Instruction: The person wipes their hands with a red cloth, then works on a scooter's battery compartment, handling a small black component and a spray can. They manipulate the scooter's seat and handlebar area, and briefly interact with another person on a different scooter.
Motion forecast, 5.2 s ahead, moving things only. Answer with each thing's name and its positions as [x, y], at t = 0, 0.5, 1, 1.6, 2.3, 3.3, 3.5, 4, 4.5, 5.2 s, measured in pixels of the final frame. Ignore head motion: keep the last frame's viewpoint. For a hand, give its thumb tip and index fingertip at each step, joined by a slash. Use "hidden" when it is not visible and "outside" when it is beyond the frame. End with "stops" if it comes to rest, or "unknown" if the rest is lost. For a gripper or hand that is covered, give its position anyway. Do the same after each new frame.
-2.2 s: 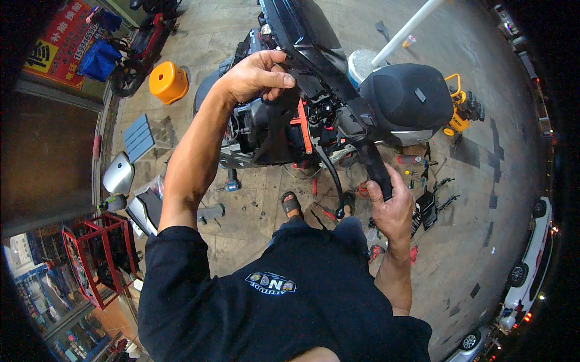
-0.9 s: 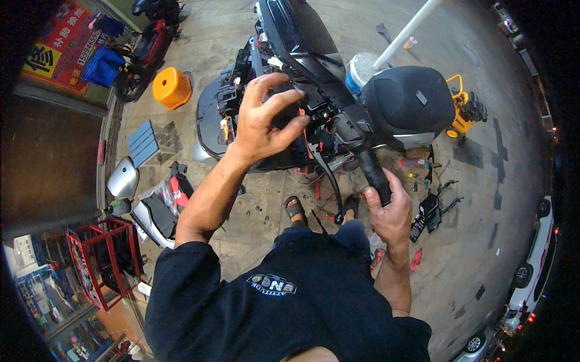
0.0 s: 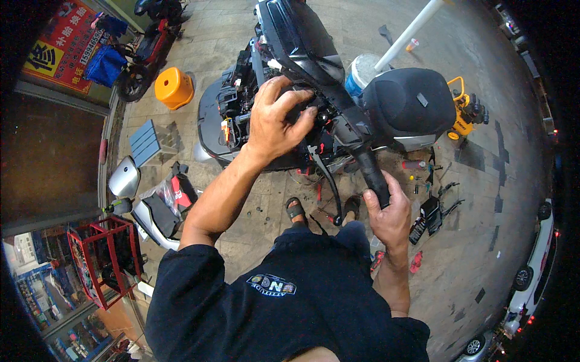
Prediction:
small black rectangular cover: [422, 100] [422, 100] [419, 100] [421, 93] [334, 146] [322, 102] [322, 103] [343, 143] [352, 163] [353, 182]
black scooter handlebar with display: [303, 49] [302, 42] [290, 46] [292, 47] [302, 43] stops
left hand: [310, 114]/[306, 94] [301, 111]/[302, 96] [284, 117]/[284, 105] [298, 120]/[298, 103] [333, 166]/[323, 138] [321, 118]/[297, 96] [319, 119]/[297, 98] [332, 162]/[320, 136] [333, 183]/[327, 152] [316, 195]/[318, 174]
right hand: [365, 192]/[382, 171] [368, 200]/[380, 168] [416, 109]/[421, 102] [426, 96]/[422, 93] [343, 138]/[336, 129] [403, 153]/[405, 139] [401, 152]/[403, 139] [380, 141]/[374, 126] [359, 137]/[351, 138] [345, 156]/[342, 157]

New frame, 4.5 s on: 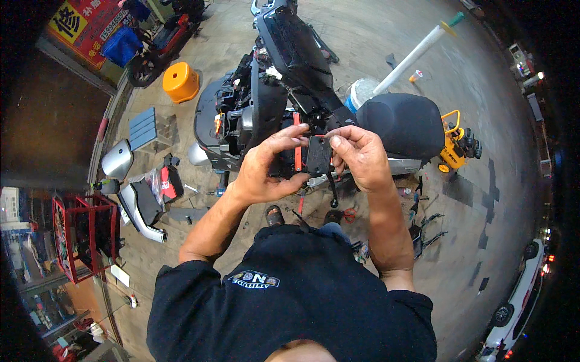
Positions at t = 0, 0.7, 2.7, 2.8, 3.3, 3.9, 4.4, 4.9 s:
small black rectangular cover: [318, 156] [317, 175] [306, 172] [306, 170] [298, 138] [305, 142] [314, 158] [311, 147]
left hand: [302, 176]/[297, 143] [287, 191]/[292, 170] [291, 197]/[286, 168] [295, 197]/[287, 166] [294, 160]/[280, 127] [293, 159]/[282, 125] [290, 172]/[290, 143] [297, 161]/[288, 137]
right hand: [331, 138]/[325, 138] [315, 151]/[313, 153] [312, 151]/[309, 152] [315, 151]/[311, 150] [316, 146]/[314, 143] [303, 154]/[296, 144] [297, 171]/[294, 163] [315, 166]/[311, 160]

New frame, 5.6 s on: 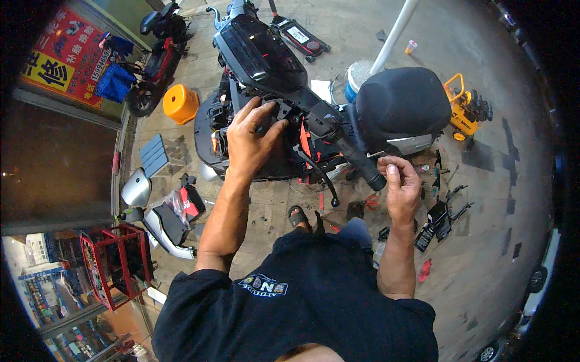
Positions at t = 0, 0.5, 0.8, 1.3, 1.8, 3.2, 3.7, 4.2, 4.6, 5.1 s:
silver and red can: [420, 168] [420, 168] [420, 168] [420, 168] [420, 168] [450, 190] [394, 248] [210, 332] [170, 355] [137, 354]
yellow can cap: [417, 183] [417, 183] [417, 183] [417, 183] [417, 183] [456, 190] [399, 247] [199, 334] [142, 359] [121, 357]
left hand: [282, 124]/[269, 104] [282, 122]/[276, 103] [263, 121]/[260, 100] [270, 237]/[263, 234] [402, 190]/[400, 174] [437, 203]/[438, 184] [397, 249]/[379, 235] [234, 329]/[204, 324] [176, 346]/[159, 338] [137, 347]/[133, 349]
right hand: [388, 165]/[383, 160] [385, 164]/[380, 159] [406, 190]/[404, 183] [419, 243]/[420, 245] [407, 196]/[411, 193] [461, 193]/[463, 187] [420, 252]/[409, 247] [198, 343]/[183, 330] outside/[140, 361] [123, 361]/[119, 358]

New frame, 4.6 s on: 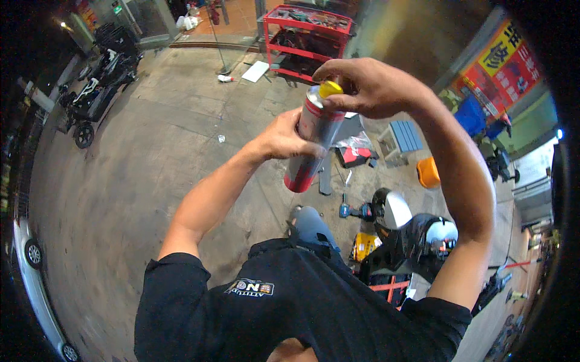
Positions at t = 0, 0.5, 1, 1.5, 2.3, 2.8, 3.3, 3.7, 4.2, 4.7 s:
silver and red can: [313, 140] [265, 45] [235, 21] outside outside outside outside [222, 0] outside outside
yellow can cap: [330, 90] [264, 15] outside outside outside outside outside outside outside outside
left hand: [321, 156]/[322, 122] [276, 52]/[265, 40] [244, 29]/[230, 20] [227, 17]/[229, 13] [228, 5]/[217, 2] [216, 8]/[225, 7] [225, 15]/[220, 11] [223, 24]/[206, 13] [218, 33]/[219, 35] [218, 66]/[214, 70]
right hand: [323, 100]/[325, 81] [263, 16]/[264, 11] [230, 11]/outside outside outside outside outside outside outside outside

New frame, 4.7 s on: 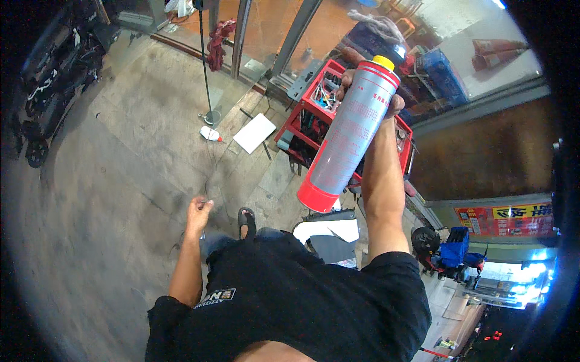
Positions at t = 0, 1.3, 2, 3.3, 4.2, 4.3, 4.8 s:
silver and red can: [350, 134] [360, 70] [348, 79] [263, 160] hidden hidden hidden
yellow can cap: [383, 62] [403, 7] [384, 17] [263, 160] hidden hidden hidden
left hand: [210, 202]/[202, 197] [177, 195]/[175, 199] [174, 195]/[172, 198] [167, 251]/[164, 252] [274, 349]/[275, 340] [282, 354]/[286, 344] outside
right hand: [400, 104]/[341, 53] [424, 48]/[381, 9] [411, 57]/[367, 22] [257, 170]/[273, 164] outside/[270, 360] outside outside

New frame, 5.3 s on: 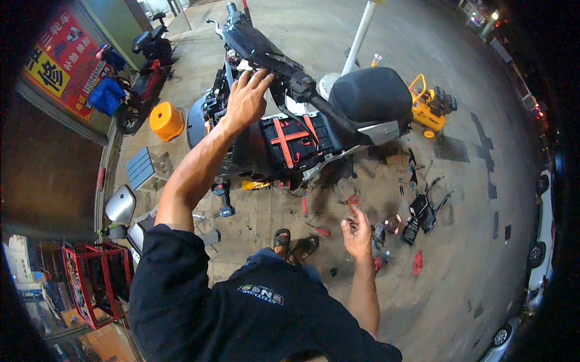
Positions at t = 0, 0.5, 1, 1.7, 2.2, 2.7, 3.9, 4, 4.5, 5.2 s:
right hand: [343, 221]/[353, 206] [317, 140]/[340, 100] [317, 149]/[335, 102] [325, 142]/[335, 105] [324, 139]/[333, 105] [317, 143]/[333, 104] [314, 134]/[327, 104] [312, 139]/[328, 104] stops

